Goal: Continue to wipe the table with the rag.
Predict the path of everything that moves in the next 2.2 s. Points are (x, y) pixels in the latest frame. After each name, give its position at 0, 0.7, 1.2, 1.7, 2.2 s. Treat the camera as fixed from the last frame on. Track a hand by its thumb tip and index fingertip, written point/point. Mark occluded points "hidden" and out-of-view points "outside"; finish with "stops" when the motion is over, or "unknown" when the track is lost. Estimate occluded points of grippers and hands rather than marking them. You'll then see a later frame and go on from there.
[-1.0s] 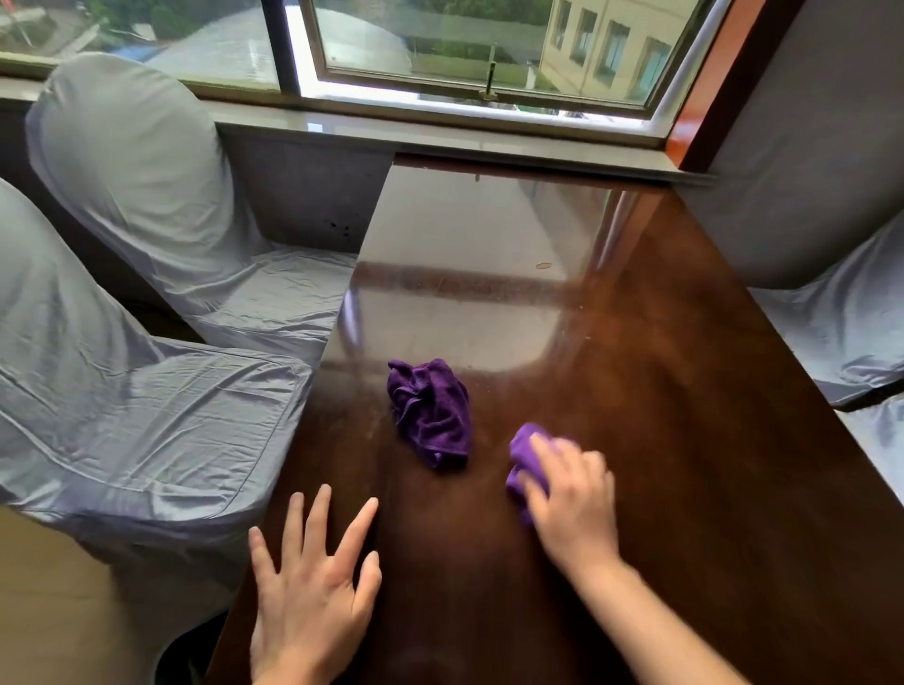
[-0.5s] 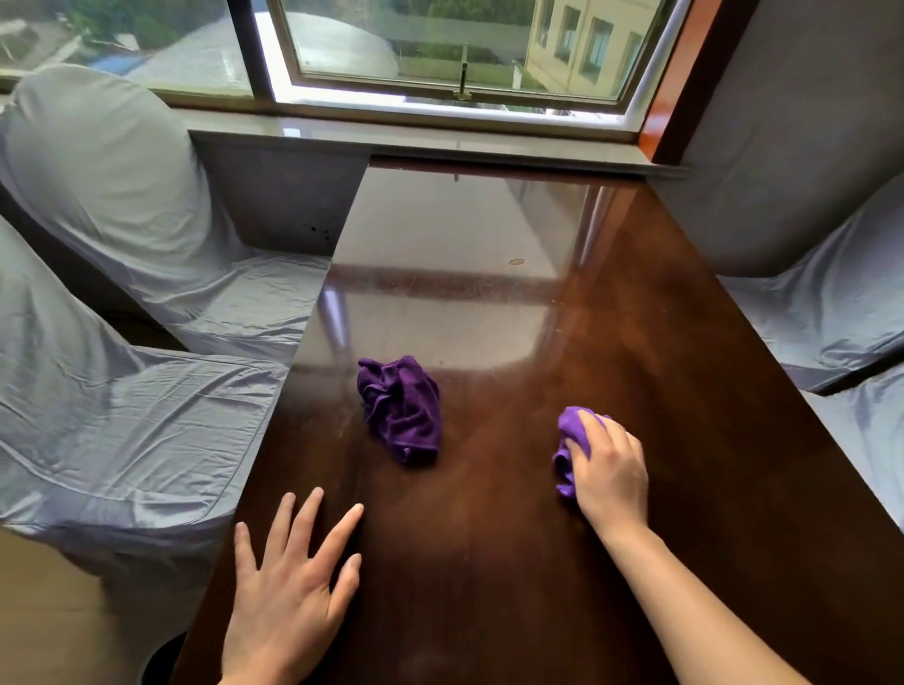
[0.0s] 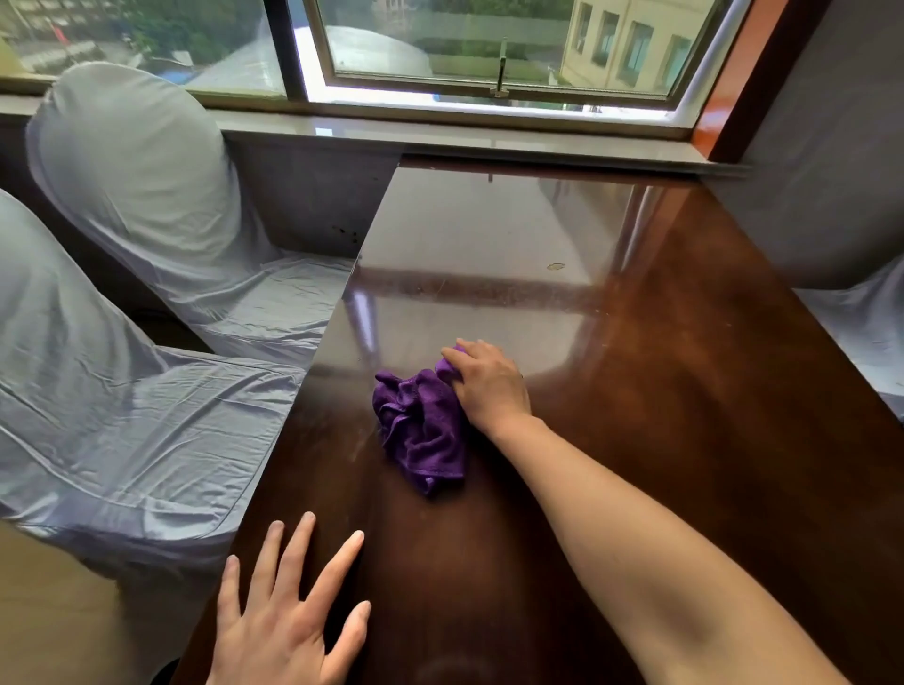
light purple rag: (453, 367) (531, 495) (432, 566) (487, 420) (487, 421)
left hand: (364, 618)/(358, 551) (357, 613)/(352, 539) (354, 613)/(346, 542) (347, 613)/(344, 546) (348, 608)/(344, 540)
right hand: (449, 372)/(450, 354) (530, 528)/(523, 482) (437, 613)/(426, 550) (475, 416)/(495, 382) (470, 438)/(502, 387)

